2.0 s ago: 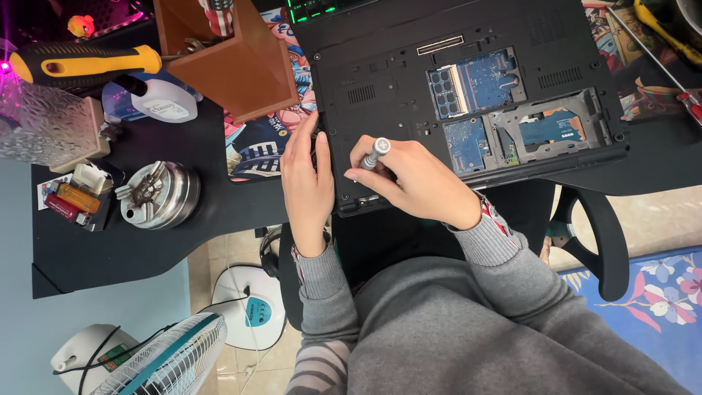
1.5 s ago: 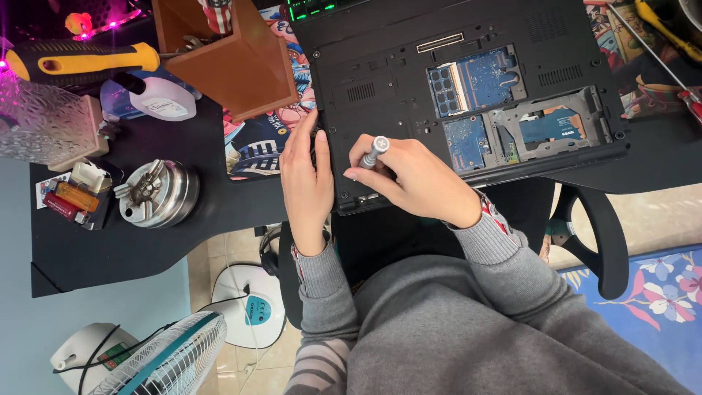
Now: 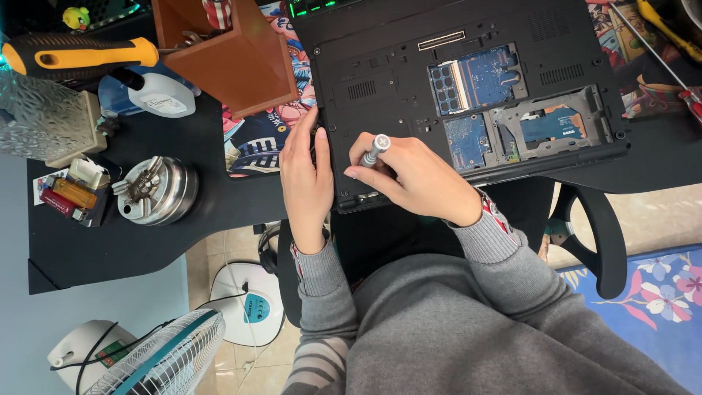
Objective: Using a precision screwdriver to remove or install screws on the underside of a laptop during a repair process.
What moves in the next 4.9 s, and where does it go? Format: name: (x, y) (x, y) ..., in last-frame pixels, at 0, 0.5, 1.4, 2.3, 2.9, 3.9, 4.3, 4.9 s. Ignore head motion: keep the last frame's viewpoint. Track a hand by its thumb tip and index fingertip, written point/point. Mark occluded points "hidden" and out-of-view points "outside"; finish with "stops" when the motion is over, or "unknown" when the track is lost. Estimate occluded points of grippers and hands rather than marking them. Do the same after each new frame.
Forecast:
silver precision screwdriver: (373, 154) (373, 155) (373, 153) (349, 177) stops
left hand: (320, 134)/(316, 108) (320, 135)/(316, 107) (319, 135)/(316, 108) (308, 137)/(312, 109) (322, 149)/(324, 136) (317, 140)/(316, 114) stops
right hand: (353, 170)/(352, 172) (354, 169)/(351, 171) (353, 170)/(348, 170) (332, 192)/(339, 192) (337, 189)/(345, 194) (335, 190)/(335, 193) stops

